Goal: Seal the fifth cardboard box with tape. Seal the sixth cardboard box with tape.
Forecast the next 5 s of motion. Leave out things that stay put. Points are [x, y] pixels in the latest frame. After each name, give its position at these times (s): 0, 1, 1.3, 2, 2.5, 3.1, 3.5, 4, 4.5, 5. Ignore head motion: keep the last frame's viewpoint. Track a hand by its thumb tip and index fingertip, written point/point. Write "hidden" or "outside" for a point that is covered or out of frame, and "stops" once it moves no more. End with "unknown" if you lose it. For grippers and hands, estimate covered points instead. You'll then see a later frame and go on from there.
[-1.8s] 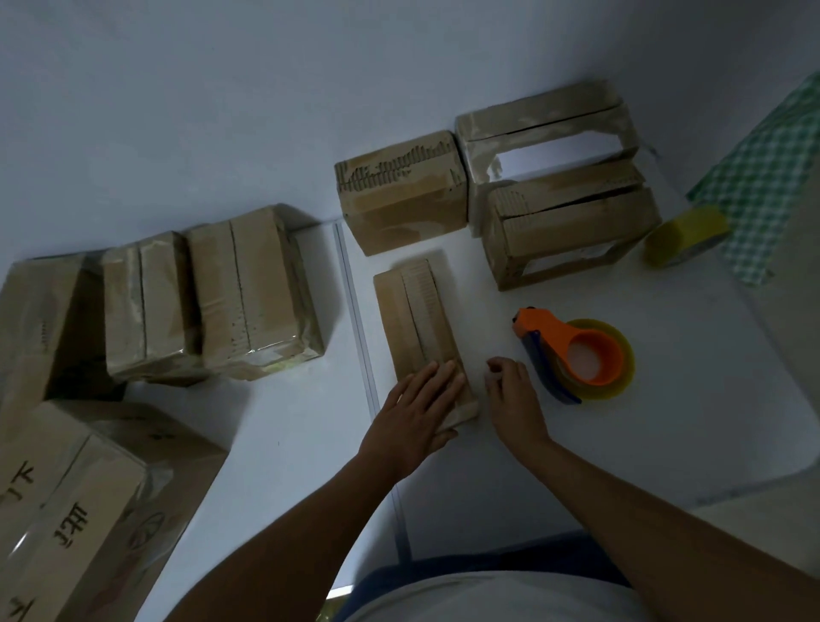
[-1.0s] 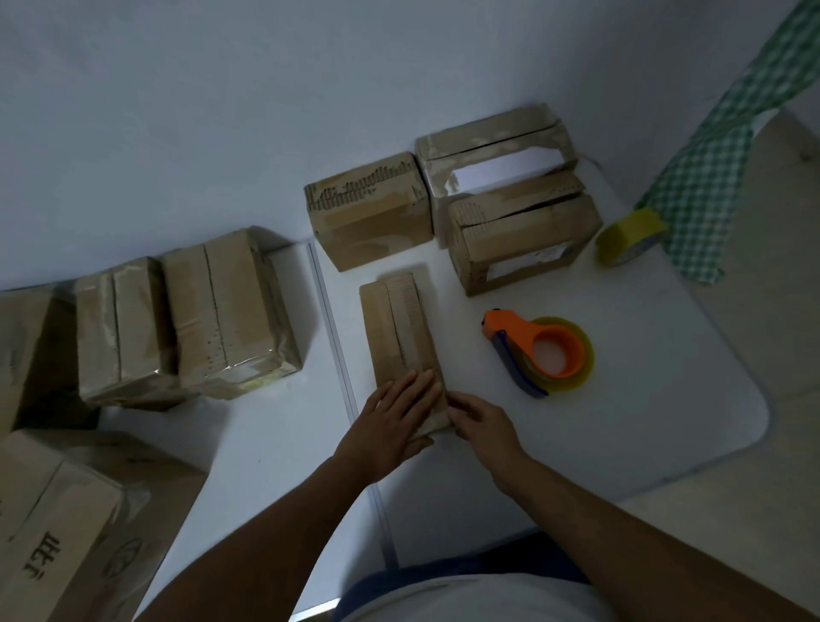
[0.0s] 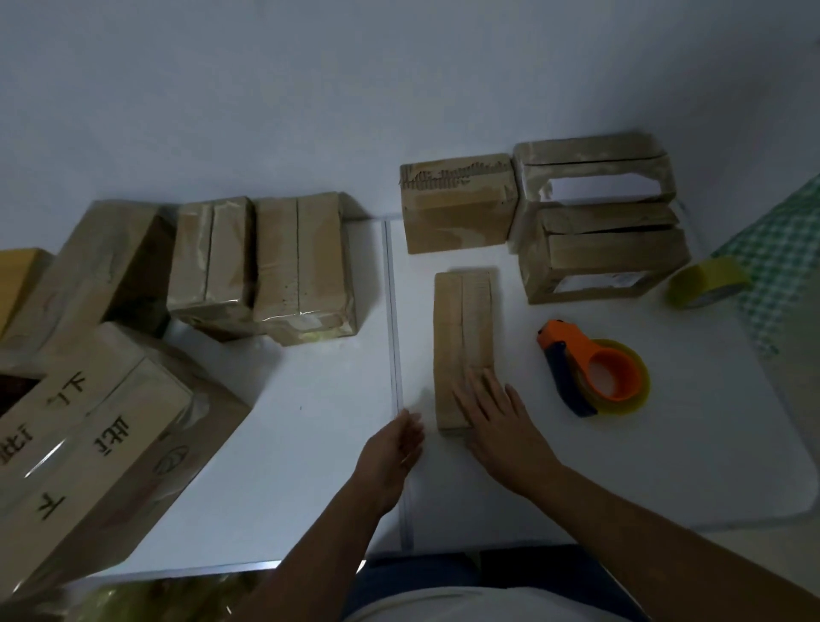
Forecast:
long narrow cardboard box: [464, 349] [464, 349] [464, 349] [464, 349] [464, 349] [439, 361] [339, 410] [274, 408] stops
left hand: [407, 415]/[423, 420] [428, 407]/[433, 401] [424, 393]/[423, 383] [451, 434]/[437, 364] [430, 436]/[424, 368] [478, 377]/[472, 322] [365, 420]/[370, 367] [398, 407]/[404, 367] [445, 305]/[439, 273] [415, 198]/[390, 198]
right hand: [466, 433]/[458, 380] [474, 452]/[463, 382] [471, 453]/[462, 382] [450, 468]/[460, 384] [450, 459]/[459, 381] [504, 407]/[512, 382] [469, 403]/[474, 379] [544, 390]/[541, 369] [556, 267]/[556, 239] [485, 200]/[502, 182]

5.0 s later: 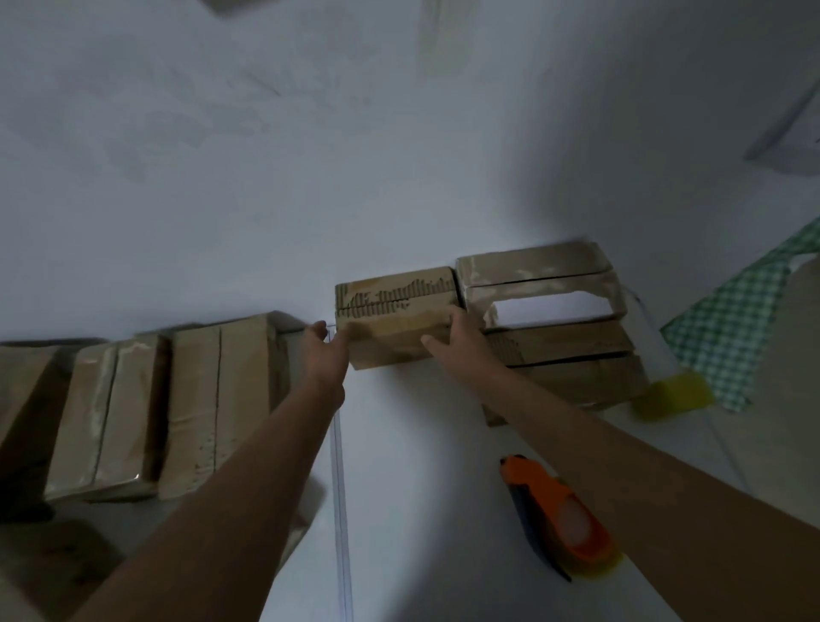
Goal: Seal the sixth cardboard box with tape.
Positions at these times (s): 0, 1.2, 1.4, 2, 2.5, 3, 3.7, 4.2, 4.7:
small cardboard box with black print on top: [397, 317] [412, 534] [415, 532] [489, 554] [503, 573] stops
orange and blue tape dispenser: [560, 517] [565, 514] [562, 503] [583, 482] [529, 555] [529, 551] [559, 562] [552, 560] [543, 557]
left hand: [351, 325]/[326, 321] [348, 549]/[343, 499] [355, 549]/[351, 500] [422, 551]/[430, 502] [441, 562]/[449, 511] [450, 487]/[465, 491] [400, 473]/[411, 469] [392, 481]/[395, 482] [415, 505]/[403, 488]
right hand: [424, 334]/[443, 307] [546, 533]/[561, 521] [530, 538]/[550, 529] [622, 482]/[615, 503] [539, 544]/[564, 552] [537, 541]/[561, 544] [556, 542]/[592, 566] [531, 532]/[579, 551] [523, 524]/[572, 540]

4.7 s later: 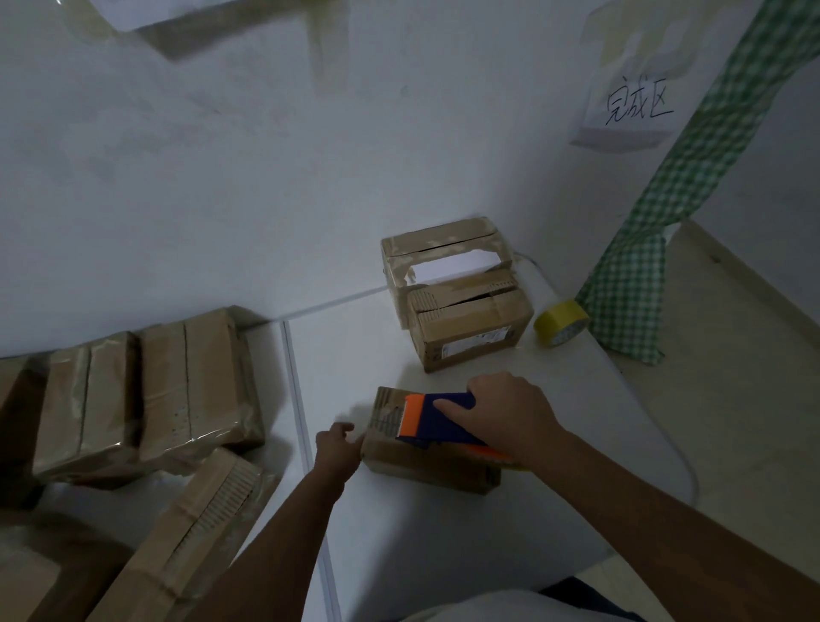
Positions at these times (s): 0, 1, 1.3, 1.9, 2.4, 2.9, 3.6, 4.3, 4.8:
small cardboard box with black print on top: [430, 445] [442, 450] [443, 440] [368, 429] [374, 426] [372, 427] [382, 397] [392, 398] [392, 398]
orange and blue tape dispenser: [459, 428] [482, 432] [553, 444] [466, 448] [517, 469] [495, 467] [499, 447] [475, 434] [473, 445]
left hand: [367, 432]/[358, 426] [407, 465]/[419, 388] [407, 462]/[418, 386] [386, 404]/[371, 365] [385, 404]/[368, 361] [438, 424]/[406, 384] [400, 460]/[403, 399] [403, 410]/[413, 411] [407, 426]/[420, 426]
right hand: [435, 396]/[474, 406] [450, 407]/[491, 412] [521, 419]/[568, 430] [446, 424]/[480, 437] [497, 444]/[528, 463] [473, 443]/[508, 456] [497, 420]/[522, 449] [474, 409]/[489, 428] [467, 421]/[485, 438]

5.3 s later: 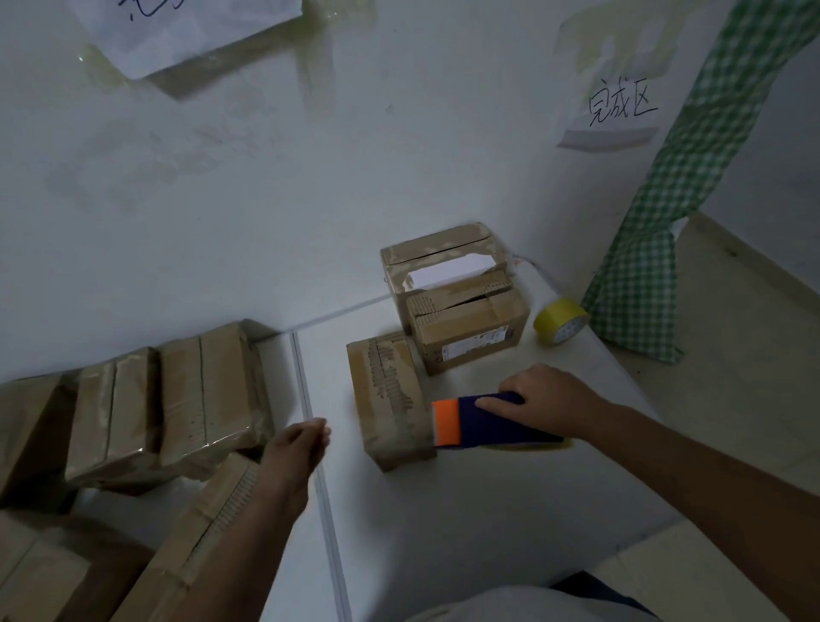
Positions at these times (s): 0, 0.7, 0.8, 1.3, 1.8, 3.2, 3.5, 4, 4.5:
small cardboard box with black print on top: [392, 400] [392, 400] [392, 400] [381, 393] [382, 393] [375, 391] stops
orange and blue tape dispenser: [497, 421] [500, 412] [496, 418] [474, 448] [473, 450] [480, 438] [518, 428] [494, 414] [492, 418]
left hand: [323, 423]/[330, 422] [357, 439]/[350, 447] [370, 438]/[348, 446] [352, 428]/[333, 426] [327, 400]/[313, 374] [413, 422]/[418, 418] [410, 424]/[415, 419] [411, 424]/[416, 420] [389, 408]/[402, 395]
right hand: [476, 396]/[508, 411] [471, 393]/[509, 397] [468, 399]/[502, 403] [451, 423]/[485, 434] [452, 425]/[486, 437] [463, 423]/[491, 418] [495, 403]/[523, 410] [469, 422]/[466, 417] [438, 420]/[431, 427]

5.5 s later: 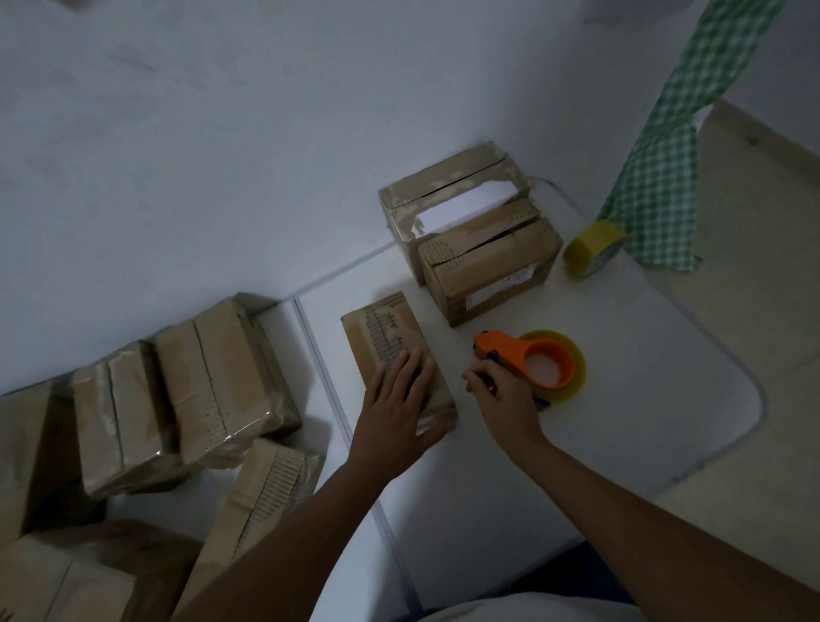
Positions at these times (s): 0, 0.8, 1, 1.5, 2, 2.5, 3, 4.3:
small cardboard box with black print on top: [397, 367] [398, 361] [398, 360] [404, 369] [402, 379] [409, 386] stops
left hand: [448, 423]/[426, 361] [444, 428]/[426, 364] [445, 428]/[427, 364] [434, 447]/[436, 373] [349, 394]/[345, 381] [349, 434]/[383, 437] [356, 445]/[360, 443] [396, 447]/[400, 416]
right hand: [470, 374]/[465, 380] [454, 382]/[448, 367] [460, 413]/[449, 373] [440, 422]/[441, 386] [417, 423]/[408, 368] [411, 450]/[395, 394] [412, 445]/[394, 396] [415, 444]/[397, 394]

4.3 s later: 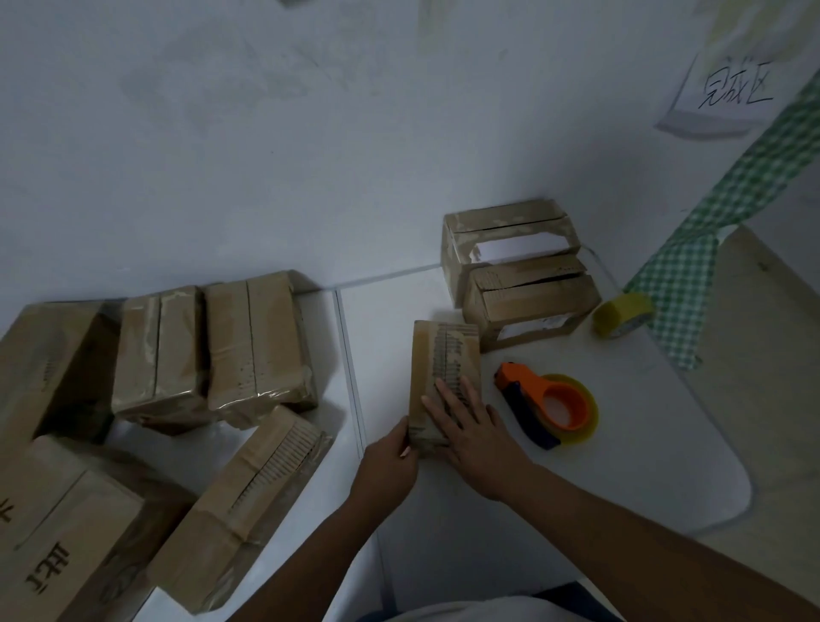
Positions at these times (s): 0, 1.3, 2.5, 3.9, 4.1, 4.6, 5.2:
small cardboard box with black print on top: [445, 386] [426, 403] [418, 406] [432, 378] stops
orange and blue tape dispenser: [546, 404] [546, 404] [549, 403] [535, 435] [541, 433] [556, 423] [532, 430]
left hand: [416, 443]/[428, 414] [401, 421]/[439, 381] [446, 473]/[434, 399] [469, 400]/[477, 412] [403, 391]/[411, 394] [376, 421]/[371, 428] [394, 416]/[371, 416]
right hand: [433, 445]/[429, 394] [482, 379]/[488, 355] [537, 417]/[540, 410] [533, 407]/[553, 434] [526, 404]/[556, 430] [529, 401]/[565, 408] [503, 404]/[550, 420]

